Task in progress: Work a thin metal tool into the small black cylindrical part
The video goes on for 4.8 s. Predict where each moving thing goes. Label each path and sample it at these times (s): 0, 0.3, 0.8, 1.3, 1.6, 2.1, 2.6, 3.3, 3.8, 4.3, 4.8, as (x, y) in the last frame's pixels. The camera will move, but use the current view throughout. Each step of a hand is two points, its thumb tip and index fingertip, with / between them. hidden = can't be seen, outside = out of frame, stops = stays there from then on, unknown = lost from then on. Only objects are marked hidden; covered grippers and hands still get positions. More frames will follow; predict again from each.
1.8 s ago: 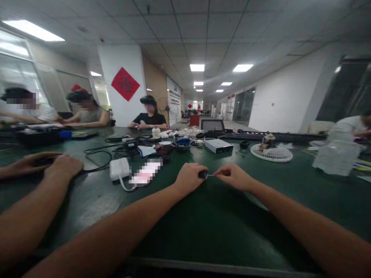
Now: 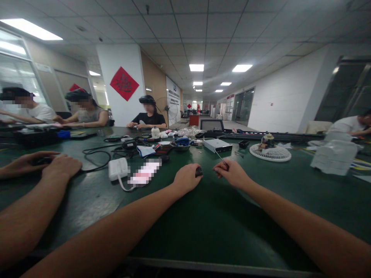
thin screwdriver with red and black handle: (222, 160) (224, 159) (220, 162) (219, 164) (215, 168) (216, 173) (217, 171) (220, 169) (222, 161) (220, 163) (217, 165)
small black cylindrical part: (198, 172) (203, 174) (205, 177) (204, 171) (194, 166) (199, 171) (201, 173) (199, 171) (203, 175) (206, 177) (208, 182)
small round metal end cap: (219, 176) (214, 172) (211, 177) (208, 171) (198, 166) (203, 172) (205, 174) (220, 182) (216, 175) (211, 177) (212, 181)
left hand: (201, 176)/(201, 169) (206, 180)/(205, 171) (211, 184)/(212, 174) (209, 177)/(209, 170) (198, 171)/(199, 165) (201, 173)/(204, 168) (203, 176)/(207, 170) (201, 175)/(203, 167) (205, 179)/(206, 172) (212, 183)/(209, 175) (211, 185)/(214, 179)
right hand: (216, 170)/(216, 170) (215, 174)/(219, 170) (214, 177)/(222, 174) (213, 171)/(221, 175) (215, 169)/(213, 170) (215, 174)/(210, 175) (216, 174)/(213, 175) (216, 176)/(225, 178) (218, 176)/(219, 174) (215, 177)/(228, 174) (214, 180)/(219, 177)

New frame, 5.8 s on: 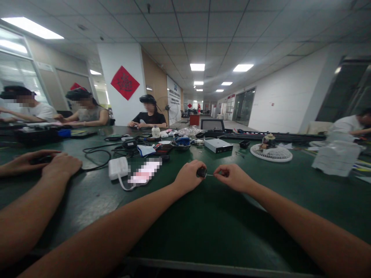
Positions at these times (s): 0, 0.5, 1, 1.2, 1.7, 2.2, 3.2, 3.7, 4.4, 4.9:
small round metal end cap: (204, 174) (206, 175) (206, 175) (206, 175) (202, 177) (203, 177) (203, 179) (205, 179) (212, 184) (213, 181)
left hand: (203, 177)/(206, 170) (204, 179)/(207, 170) (206, 180)/(208, 172) (206, 178)/(210, 171) (206, 177)/(200, 177) stops
right hand: (215, 176)/(215, 177) (217, 175)/(216, 176) (216, 176)/(216, 177) (216, 174)/(215, 175) (212, 177)/(211, 179) (213, 176)/(212, 177) (213, 181)/(211, 183) (214, 177)/(213, 179) (213, 181)/(222, 180) (215, 185)/(216, 182)

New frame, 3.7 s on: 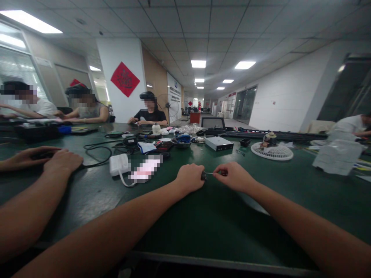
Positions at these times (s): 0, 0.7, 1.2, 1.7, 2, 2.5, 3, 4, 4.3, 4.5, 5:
thin screwdriver with red and black handle: (216, 174) (218, 167) (214, 168) (214, 168) (215, 167) (216, 168) (218, 167) (221, 161) (220, 163) (220, 163) (215, 167)
small black cylindrical part: (203, 176) (201, 174) (201, 174) (201, 174) (201, 174) (201, 175) (202, 175) (207, 176) (209, 179) (208, 177) (197, 166)
small round metal end cap: (205, 177) (213, 181) (214, 178) (213, 179) hidden hidden hidden (213, 175) (212, 179) (212, 177) (201, 166)
left hand: (204, 177)/(201, 176) (205, 176)/(201, 176) (205, 176)/(200, 175) (204, 177)/(200, 176) (204, 176)/(200, 176) (205, 176)/(201, 175) (205, 177)/(201, 175) (210, 180)/(211, 176) (208, 181)/(213, 178) (207, 180)/(214, 175) (199, 171)/(198, 163)
right hand: (214, 175)/(214, 177) (213, 179)/(222, 178) (215, 182)/(217, 179) (215, 182)/(214, 179) (216, 181)/(216, 179) (217, 182)/(217, 180) (218, 180)/(224, 179) (216, 174)/(228, 172) (216, 177)/(226, 174) (213, 177)/(223, 174) (218, 170)/(214, 168)

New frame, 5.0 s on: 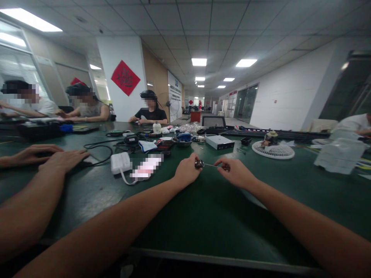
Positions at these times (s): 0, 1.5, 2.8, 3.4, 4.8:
small black cylindrical part: (198, 164) (200, 166) (209, 172) (210, 173) (203, 166)
small round metal end cap: (202, 164) (216, 179) (213, 172) (214, 173) (207, 166)
left hand: (200, 169)/(199, 162) (201, 170)/(202, 165) (210, 177)/(217, 171) (213, 180)/(215, 172) (205, 170)/(208, 164)
right hand: (219, 169)/(215, 167) (216, 181)/(221, 178) (212, 175)/(221, 173) (212, 174)/(219, 174) (220, 166)/(219, 167)

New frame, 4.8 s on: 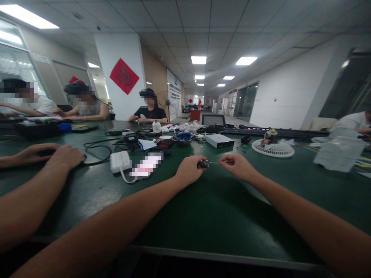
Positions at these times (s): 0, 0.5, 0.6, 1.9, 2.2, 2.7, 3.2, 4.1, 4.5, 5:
small black cylindrical part: (202, 164) (201, 163) (199, 162) (208, 171) (208, 172) (202, 165) (201, 164) (202, 165) stops
small round metal end cap: (207, 164) (228, 184) (228, 184) (214, 171) (213, 173) (207, 165) (206, 165) (206, 166) stops
left hand: (204, 168)/(208, 162) (202, 167)/(205, 161) (201, 166)/(203, 160) (212, 178)/(215, 170) (212, 179)/(216, 171) (205, 170)/(207, 164) (204, 169)/(206, 164) (205, 170)/(208, 163) (205, 171)/(209, 163) (207, 172)/(210, 164)
right hand: (220, 164)/(218, 166) (218, 167)/(226, 173) (217, 169)/(228, 173) (217, 171)/(224, 171) (217, 171)/(225, 171) (219, 161)/(223, 169) (220, 165)/(216, 164) (220, 166)/(218, 166) stops

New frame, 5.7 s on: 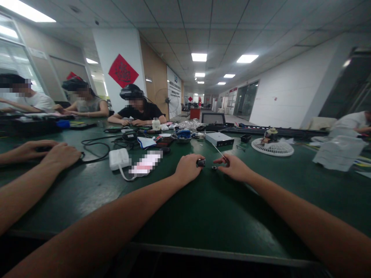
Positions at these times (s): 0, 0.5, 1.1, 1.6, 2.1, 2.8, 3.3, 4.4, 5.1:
thin screwdriver with red and black handle: (222, 155) (224, 154) (222, 155) (220, 158) (219, 161) (220, 160) (221, 163) (216, 164) (218, 158)
small black cylindrical part: (201, 163) (205, 165) (207, 167) (200, 161) (198, 160) (201, 163) (202, 164) (199, 162) (206, 167)
small round metal end cap: (214, 168) (216, 169) (213, 166) (205, 162) (203, 161) (205, 163) (207, 164) hidden (210, 167)
left hand: (201, 166)/(205, 160) (207, 171)/(210, 163) (212, 174)/(215, 166) (205, 166)/(207, 159) (202, 166)/(203, 159) (204, 169)/(207, 161) (204, 169)/(208, 162) (199, 166)/(203, 160) (211, 174)/(213, 167)
right hand: (219, 169)/(222, 166) (216, 167)/(226, 163) (215, 169)/(222, 166) (221, 160)/(223, 167) (221, 163)/(219, 162) (222, 162)/(220, 163) (222, 164)/(220, 165) (215, 175)/(218, 175) (216, 169)/(221, 169)

